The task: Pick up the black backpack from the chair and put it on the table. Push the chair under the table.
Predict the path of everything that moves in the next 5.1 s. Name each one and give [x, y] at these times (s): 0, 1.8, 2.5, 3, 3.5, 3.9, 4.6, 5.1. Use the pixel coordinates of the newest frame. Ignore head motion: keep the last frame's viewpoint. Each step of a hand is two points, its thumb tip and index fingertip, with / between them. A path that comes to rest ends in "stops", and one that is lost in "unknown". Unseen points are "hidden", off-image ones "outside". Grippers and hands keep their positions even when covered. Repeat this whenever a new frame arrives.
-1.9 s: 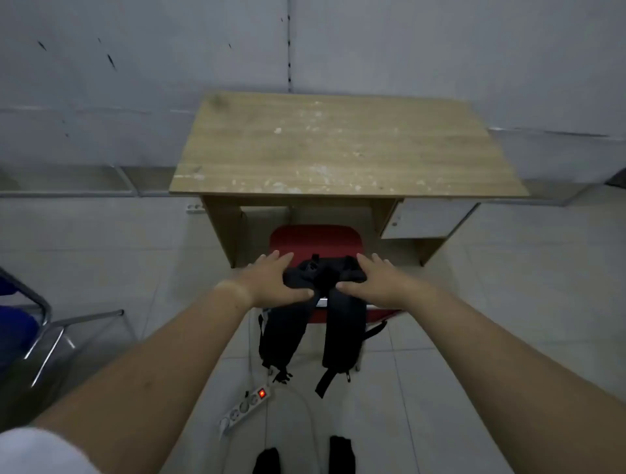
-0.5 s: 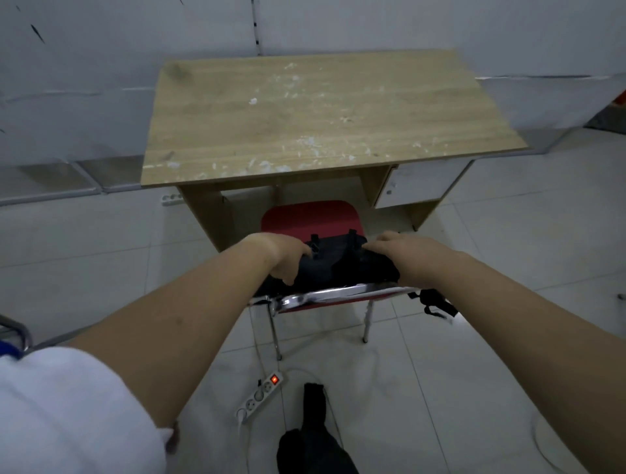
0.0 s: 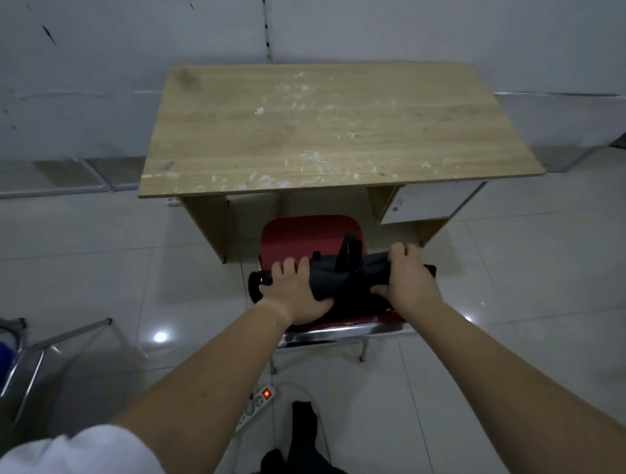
black backpack: [344, 281] [268, 155] [257, 128] outside outside [214, 99] [209, 94] [216, 89]
left hand: [332, 303]/[308, 260] [187, 209]/[216, 228] [162, 175]/[211, 254] [170, 12]/[201, 17] outside [184, 73]/[184, 83] [184, 122]/[179, 109] [194, 110]/[187, 99]
right hand: [374, 290]/[391, 259] [248, 101]/[281, 53] [279, 15]/outside outside outside [223, 132]/[249, 133] [244, 139]/[264, 135] [256, 128]/[273, 120]

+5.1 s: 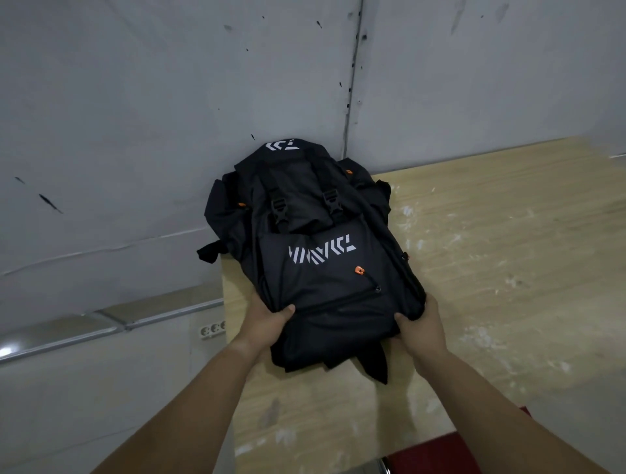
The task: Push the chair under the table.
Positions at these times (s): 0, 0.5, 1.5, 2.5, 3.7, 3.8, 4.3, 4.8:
red chair with chrome frame: [445, 457] [445, 457] [445, 457] [445, 457] [440, 450] [438, 446] [423, 406] [411, 386]
left hand: [296, 305]/[274, 279] [296, 316]/[270, 285] [286, 372]/[247, 361] unknown
right hand: [398, 318]/[414, 295] [393, 327]/[409, 302] [422, 382]/[466, 363] outside outside outside outside outside

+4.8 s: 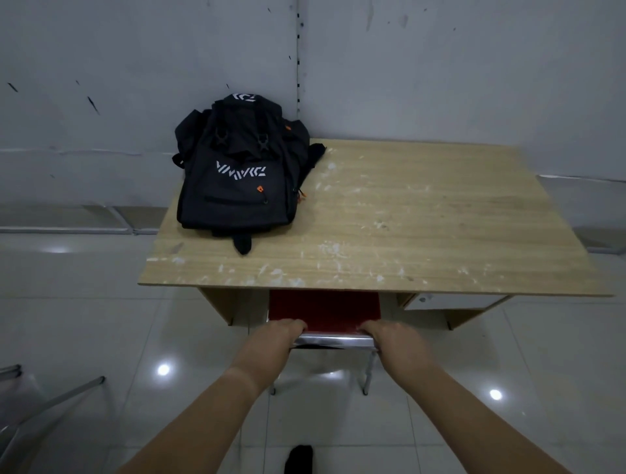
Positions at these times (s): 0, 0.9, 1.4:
left hand: [285, 343]/[304, 330] [290, 296]/[303, 292] [279, 317]/[285, 279]
right hand: [384, 343]/[362, 328] [368, 304]/[359, 298] [375, 318]/[365, 292]

